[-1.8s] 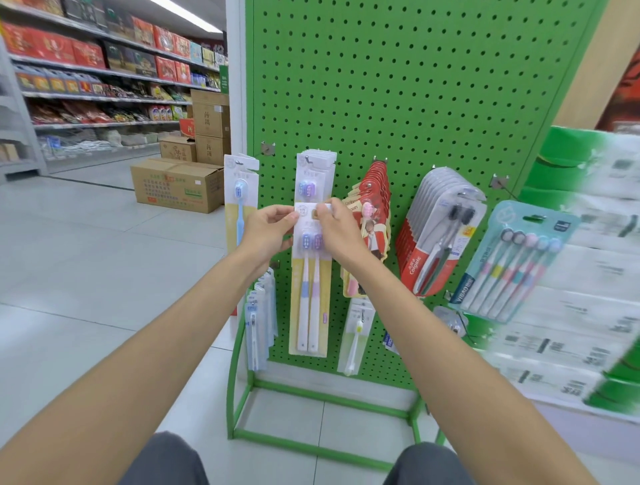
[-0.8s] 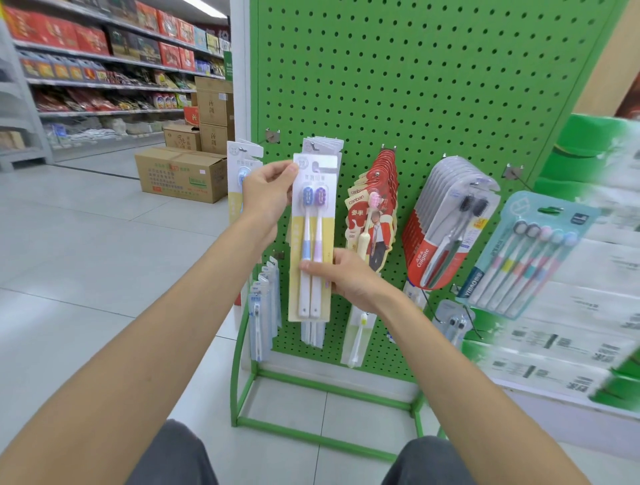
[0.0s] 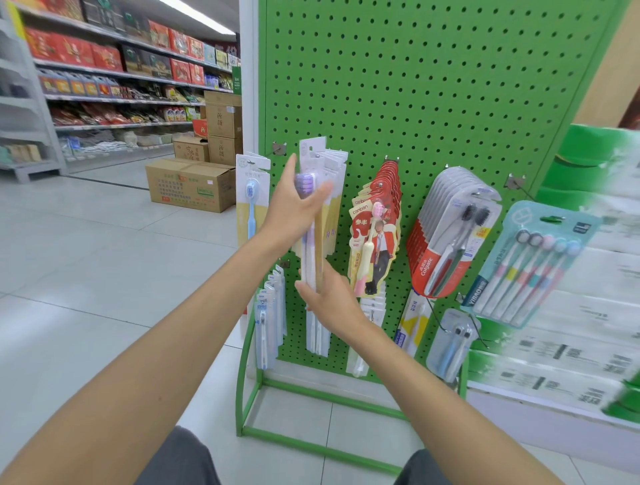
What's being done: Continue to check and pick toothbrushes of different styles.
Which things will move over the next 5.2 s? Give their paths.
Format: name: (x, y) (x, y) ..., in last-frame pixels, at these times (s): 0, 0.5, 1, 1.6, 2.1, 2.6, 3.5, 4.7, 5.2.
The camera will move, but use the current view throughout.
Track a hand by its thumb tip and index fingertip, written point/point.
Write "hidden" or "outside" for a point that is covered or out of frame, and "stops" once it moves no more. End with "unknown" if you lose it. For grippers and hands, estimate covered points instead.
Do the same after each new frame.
blue and purple toothbrush twin pack: (312, 225) (293, 238) (293, 244) (299, 269) (286, 275) (286, 283) (268, 206) (298, 196) (303, 191)
left hand: (331, 178)/(294, 154) (287, 185)/(298, 183) (281, 190)/(300, 196) (296, 206)/(324, 217) (291, 212)/(318, 224) (316, 243)/(311, 231) (273, 177)/(275, 178) (292, 163)/(299, 163) (305, 164)/(317, 165)
right hand: (295, 281)/(305, 256) (285, 296)/(292, 284) (293, 314)/(287, 296) (325, 222)/(322, 212) (326, 206)/(321, 203) (305, 203)/(302, 219) (338, 160)/(335, 152) (332, 157)/(328, 160) (330, 157)/(327, 156)

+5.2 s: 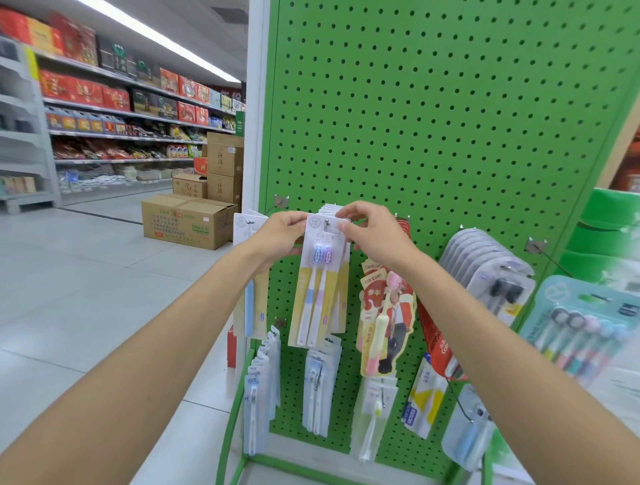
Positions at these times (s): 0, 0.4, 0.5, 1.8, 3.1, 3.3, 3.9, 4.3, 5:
blue and purple toothbrush twin pack: (317, 283) (316, 284) (316, 283) (321, 297) (319, 287) stops
blue and purple toothbrush twin pack: hidden hidden hidden (295, 280) (339, 341) (347, 345) (330, 342) (330, 337) (352, 327)
left hand: (311, 224)/(323, 225) (309, 202)/(320, 198) (316, 201)/(323, 196) (288, 212)/(293, 221) (318, 256)/(323, 256) (331, 261)/(334, 264) (323, 284)/(328, 280) (316, 278)/(319, 274) (364, 275)/(359, 293)
right hand: (339, 219)/(335, 218) (341, 222)/(336, 225) (341, 222)/(336, 225) (341, 222)/(339, 222) (337, 256)/(341, 248) (367, 253)/(354, 248) (352, 282)/(348, 306) (326, 347)/(321, 346) (324, 390)/(345, 393)

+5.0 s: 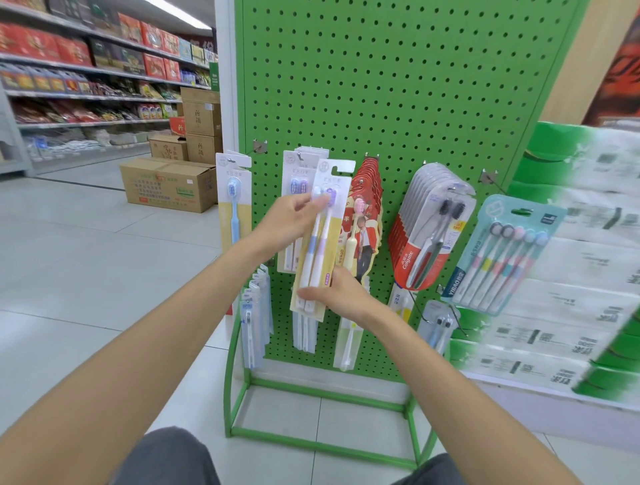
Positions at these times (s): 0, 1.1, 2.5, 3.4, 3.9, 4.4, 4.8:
blue and purple toothbrush twin pack: (322, 240) (303, 238) (304, 247) (300, 240) (258, 201) (265, 194) (270, 193)
left hand: (330, 197)/(328, 214) (298, 214)/(311, 204) (297, 207)/(321, 214) (293, 178)/(301, 181) (249, 140)/(261, 129) (256, 138)/(268, 130) (259, 143)/(270, 142)
right hand: (302, 290)/(317, 289) (309, 296)/(297, 277) (332, 177)/(327, 197) (306, 172)/(313, 171) (313, 160)/(305, 148) (319, 157)/(305, 148) (317, 152)/(303, 159)

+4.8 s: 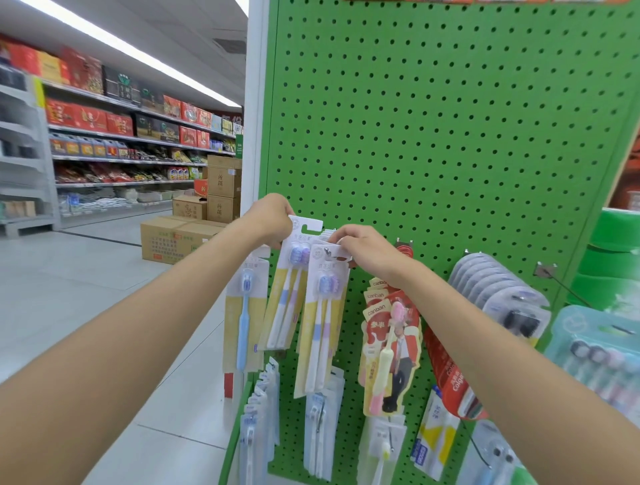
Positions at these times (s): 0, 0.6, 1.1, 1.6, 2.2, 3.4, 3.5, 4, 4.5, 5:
orange and gray toothbrush twin pack: hidden hidden hidden hidden hidden (289, 296) (290, 298) (282, 355) outside outside
left hand: (280, 229)/(292, 228) (291, 234)/(296, 232) (297, 233)/(302, 230) (313, 248)/(319, 242) (315, 236)/(324, 238) (286, 228)/(282, 237) (286, 228)/(282, 238) (275, 262)/(276, 274) (307, 413)/(305, 417) (338, 481)/(342, 473)
right hand: (345, 242)/(329, 249) (345, 239)/(328, 249) (342, 240)/(329, 249) (350, 241)/(341, 243) (350, 245)/(341, 247) (362, 241)/(345, 237) (366, 239)/(345, 227) (344, 290)/(322, 277) (311, 428)/(320, 430) (365, 461)/(358, 484)

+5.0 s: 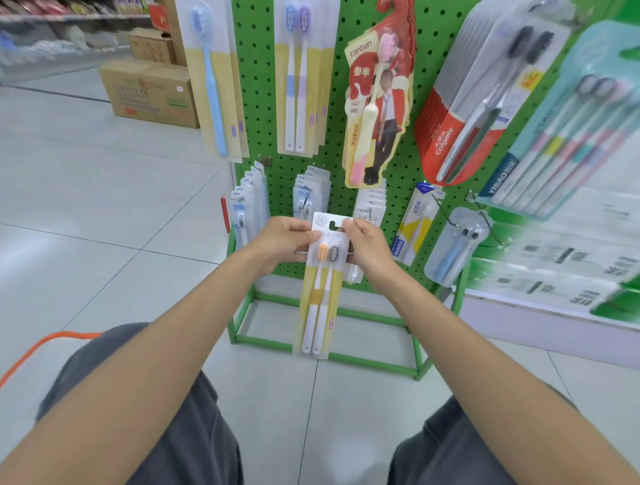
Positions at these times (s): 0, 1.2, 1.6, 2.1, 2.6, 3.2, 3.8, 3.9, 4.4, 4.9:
orange and gray toothbrush twin pack: (322, 286) (299, 260) (299, 262) (306, 283) (310, 293) (318, 291) (308, 254) (296, 232) (240, 101) (243, 58)
left hand: (319, 237)/(323, 235) (314, 223)/(290, 204) (298, 229)/(306, 214) (308, 227)/(326, 232) (319, 233)/(338, 245) (325, 252)/(327, 246) (297, 201)/(303, 197) (286, 174)/(291, 171) (225, 1)/(233, 14) outside
right hand: (344, 223)/(337, 242) (305, 323)/(299, 294) (287, 331)/(296, 301) (311, 269)/(318, 252) (348, 235)/(345, 241) (338, 240)/(328, 240) (323, 201)/(316, 207) (316, 175)/(306, 175) outside outside

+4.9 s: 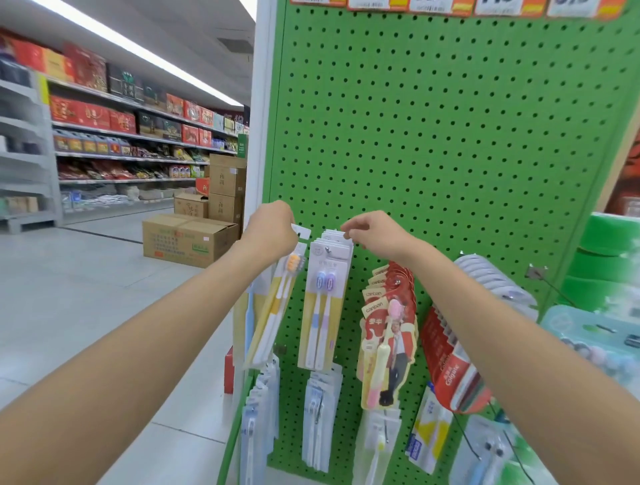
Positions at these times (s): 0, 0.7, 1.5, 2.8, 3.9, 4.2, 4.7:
orange and gray toothbrush twin pack: (278, 299) (296, 289) hidden hidden hidden hidden hidden
orange and gray toothbrush twin pack: hidden hidden hidden (288, 296) outside outside outside
left hand: (277, 236)/(289, 231) (309, 238)/(312, 235) (322, 242)/(325, 241) (295, 230)/(296, 233) (331, 461)/(337, 454) (335, 483)/(338, 484) (329, 479)/(332, 473)
right hand: (351, 233)/(341, 230) (347, 244)/(339, 249) (349, 241)/(344, 244) (342, 230)/(328, 223) (362, 446)/(353, 449) (344, 460)/(355, 448) (332, 479)/(331, 480)

